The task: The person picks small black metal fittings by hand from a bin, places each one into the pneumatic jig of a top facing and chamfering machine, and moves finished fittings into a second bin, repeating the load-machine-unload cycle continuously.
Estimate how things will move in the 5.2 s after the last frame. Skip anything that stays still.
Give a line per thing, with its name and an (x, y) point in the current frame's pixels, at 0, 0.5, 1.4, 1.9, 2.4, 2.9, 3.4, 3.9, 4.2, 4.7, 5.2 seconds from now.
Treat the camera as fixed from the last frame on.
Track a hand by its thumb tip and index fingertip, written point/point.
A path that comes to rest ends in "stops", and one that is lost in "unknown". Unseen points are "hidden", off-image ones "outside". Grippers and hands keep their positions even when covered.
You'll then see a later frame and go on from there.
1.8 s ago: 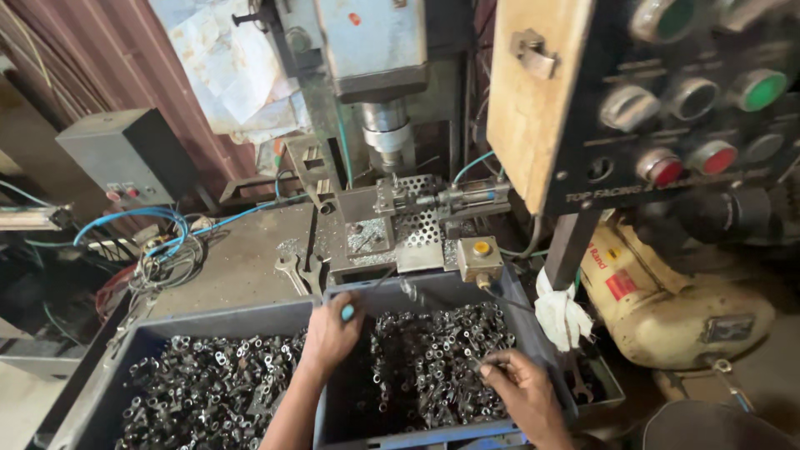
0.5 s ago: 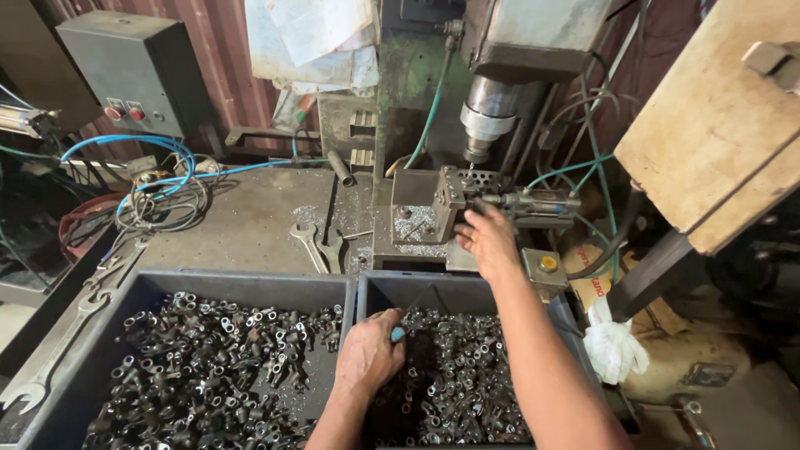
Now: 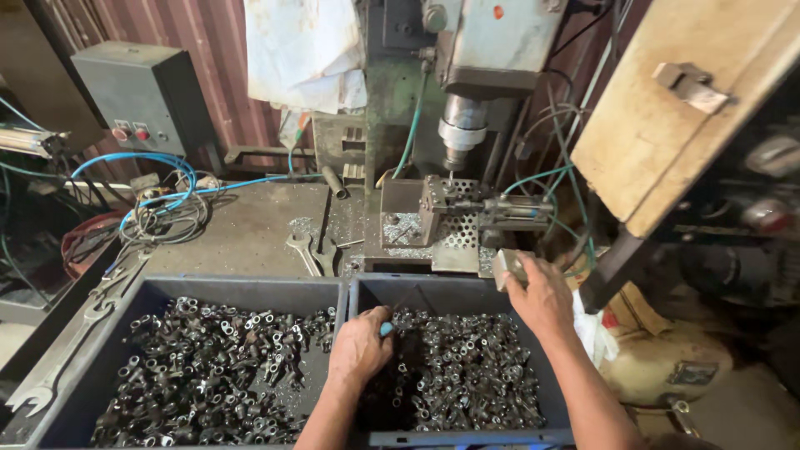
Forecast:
blue-handled thin metal tool: (392, 315) (353, 294) (201, 304) (183, 310) (339, 355) (450, 356) (402, 360) (397, 353) (400, 381) (421, 226) (398, 229)
small black metal fitting: hidden hidden hidden hidden (380, 351) (475, 367) (493, 362) (424, 397) (529, 355) (525, 363) (521, 368)
left hand: (386, 331)/(388, 315) (363, 301)/(360, 286) (206, 335)/(209, 334) (190, 334)/(196, 337) (360, 357)/(359, 351) (466, 378)/(464, 377) (396, 408)/(397, 390) (400, 402)/(391, 358) (396, 404)/(398, 369) (407, 236)/(402, 226) (402, 242)/(405, 235)
right hand: (509, 272)/(522, 250) (464, 383)/(477, 347) (474, 387)/(484, 364) (463, 385)/(474, 362) (463, 389)/(469, 361) (477, 378)/(476, 362) (479, 374)/(486, 342) (415, 422)/(406, 398) (518, 362)/(519, 347) (518, 374)/(519, 365) (514, 376)/(515, 365)

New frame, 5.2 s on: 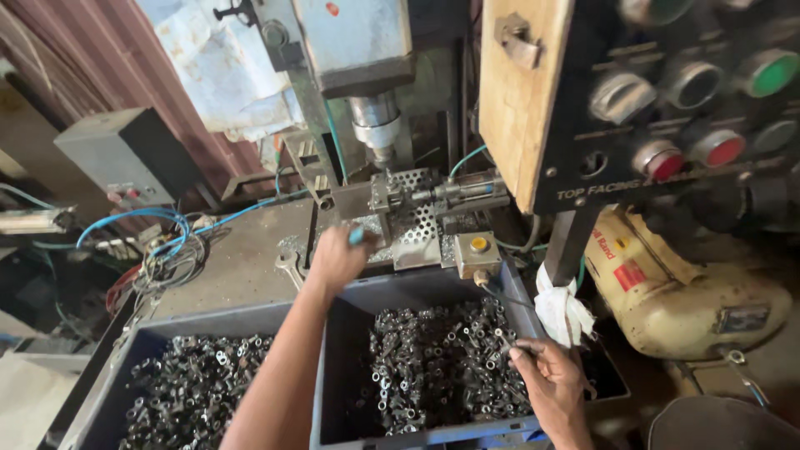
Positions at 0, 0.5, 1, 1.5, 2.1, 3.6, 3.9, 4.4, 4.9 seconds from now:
blue-handled thin metal tool: (365, 231) (369, 320) (376, 324) (375, 327) (375, 317) (287, 334) (280, 329) (263, 334) (318, 339)
small black metal fitting: (515, 347) (488, 323) (424, 214) (415, 207) (400, 199) stops
left hand: (370, 244)/(374, 235) (367, 330)/(364, 318) (372, 333)/(373, 321) (373, 336)/(374, 325) (371, 329)/(368, 318) (294, 360)/(295, 365) (293, 358)/(291, 364) (282, 352)/(286, 361) (336, 345)/(326, 333)
right hand: (514, 355)/(515, 344) (510, 323)/(507, 316) (443, 213)/(447, 212) (431, 218)/(434, 205) (479, 250)/(486, 222) (490, 363)/(495, 335) (489, 362)/(496, 334) (478, 365)/(487, 336) (465, 365)/(472, 336)

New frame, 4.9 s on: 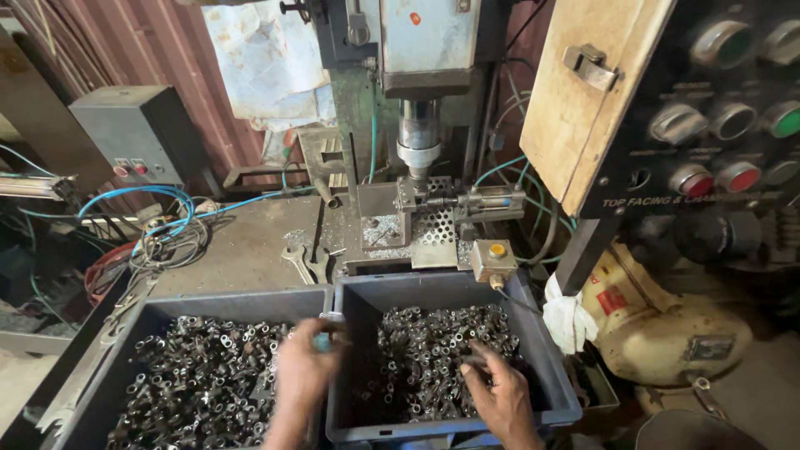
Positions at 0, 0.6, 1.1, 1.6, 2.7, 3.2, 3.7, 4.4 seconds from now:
blue-handled thin metal tool: (325, 333) (405, 336) (382, 339) (395, 226) (375, 328) (386, 330) stops
small black metal fitting: (338, 328) (477, 348) (488, 339) (467, 356) (482, 352) (447, 278) (443, 213) (438, 206)
left hand: (342, 339)/(333, 327) (429, 373)/(427, 360) (388, 383)/(371, 322) (386, 240)/(388, 226) (368, 336)/(368, 320) (379, 344)/(381, 331) stops
right hand: (466, 369)/(474, 342) (469, 356)/(467, 345) (482, 346)/(480, 330) (463, 363)/(464, 357) (479, 354)/(474, 353) (463, 270)/(460, 271) (456, 212)/(459, 211) (449, 203)/(451, 203)

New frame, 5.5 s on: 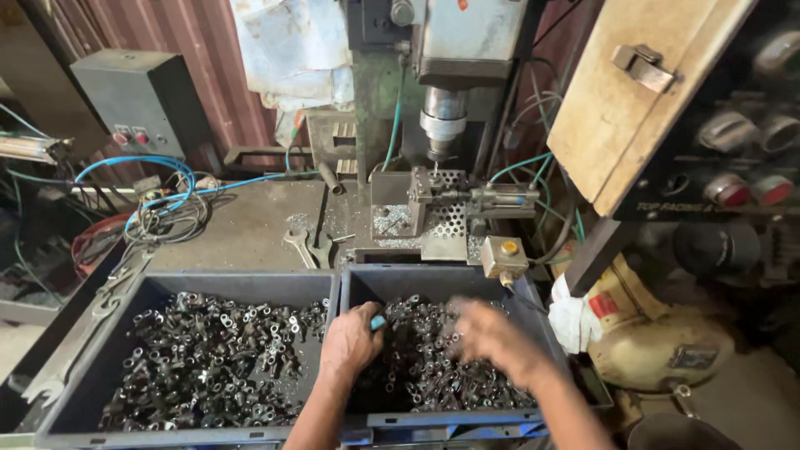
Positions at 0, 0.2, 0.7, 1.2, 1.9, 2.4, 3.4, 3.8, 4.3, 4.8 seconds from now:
blue-handled thin metal tool: (385, 314) (384, 313) (377, 306) (294, 293) (281, 312) (264, 318) (240, 326) (230, 313) (453, 328) (409, 226)
small black metal fitting: hidden hidden hidden hidden hidden hidden hidden (271, 316) (478, 358) (474, 369)
left hand: (379, 327)/(378, 312) (378, 327)/(375, 313) (376, 318)/(373, 300) (297, 317)/(298, 306) (287, 342)/(286, 352) (280, 342)/(279, 357) (273, 341)/(263, 345) (281, 323)/(256, 313) (457, 385)/(462, 359) (398, 236)/(399, 225)
right hand: (459, 327)/(454, 306) (467, 318)/(459, 297) (468, 363)/(469, 346) (452, 377)/(459, 354) (459, 382)/(466, 363) (458, 378)/(468, 357) (437, 399)/(454, 359) (444, 386)/(453, 355) (461, 365)/(458, 342) (457, 366)/(456, 368)

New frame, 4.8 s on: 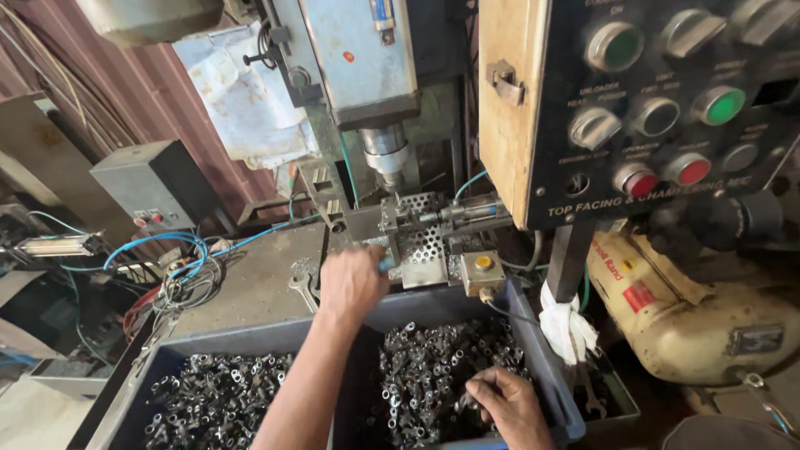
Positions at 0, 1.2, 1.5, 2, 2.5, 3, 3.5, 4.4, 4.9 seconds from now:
blue-handled thin metal tool: (390, 256) (385, 343) (389, 343) (391, 343) (392, 340) (393, 336) (391, 336) (246, 371) (250, 370)
small black metal fitting: (479, 390) (442, 318) (429, 248) (427, 224) (406, 222) stops
left hand: (380, 268)/(381, 257) (381, 358)/(380, 337) (383, 359)/(383, 339) (386, 361)/(386, 342) (386, 356)/(387, 339) (389, 350)/(387, 335) (386, 349)/(387, 332) (259, 398)/(261, 404) (269, 397)/(269, 408)
right hand: (472, 387)/(472, 389) (468, 321)/(463, 318) (448, 242)/(449, 241) (442, 222)/(445, 222) (495, 273)/(503, 252) (448, 445)/(441, 427) (456, 402)/(454, 368) (455, 415)/(462, 388) (455, 412)/(463, 386)

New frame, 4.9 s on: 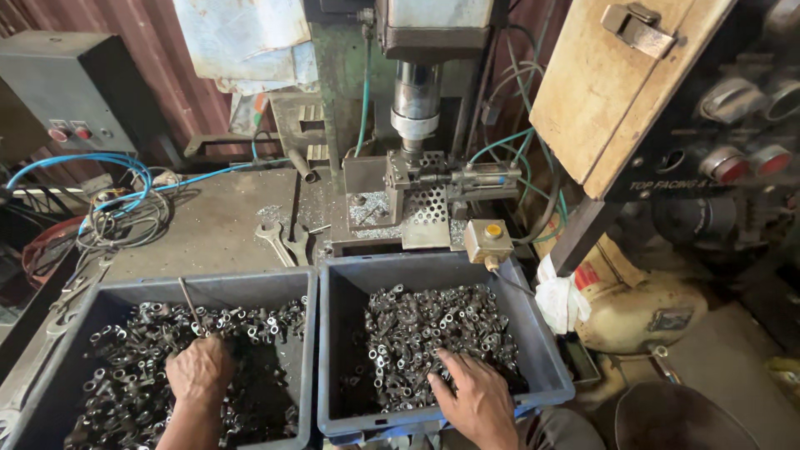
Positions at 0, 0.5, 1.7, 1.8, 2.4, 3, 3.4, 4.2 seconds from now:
blue-handled thin metal tool: (196, 320) (209, 325) (349, 316) (400, 318) (400, 254) (393, 190) (344, 276) (362, 297)
small black metal fitting: hidden hidden (387, 353) (441, 352) (449, 336) (441, 350) (450, 345) (426, 205)
left hand: (218, 350)/(217, 362) (230, 348)/(229, 364) (385, 351)/(381, 338) (423, 363)/(423, 350) (391, 291)/(393, 248) (382, 203)/(380, 197) (348, 286)/(343, 272) (362, 306)/(357, 293)
right hand: (433, 374)/(442, 350) (436, 374)/(444, 349) (439, 359)/(442, 336) (461, 343)/(447, 328) (445, 345)/(441, 333) (435, 357)/(432, 348) (444, 355)/(437, 347) (434, 199)/(436, 198)

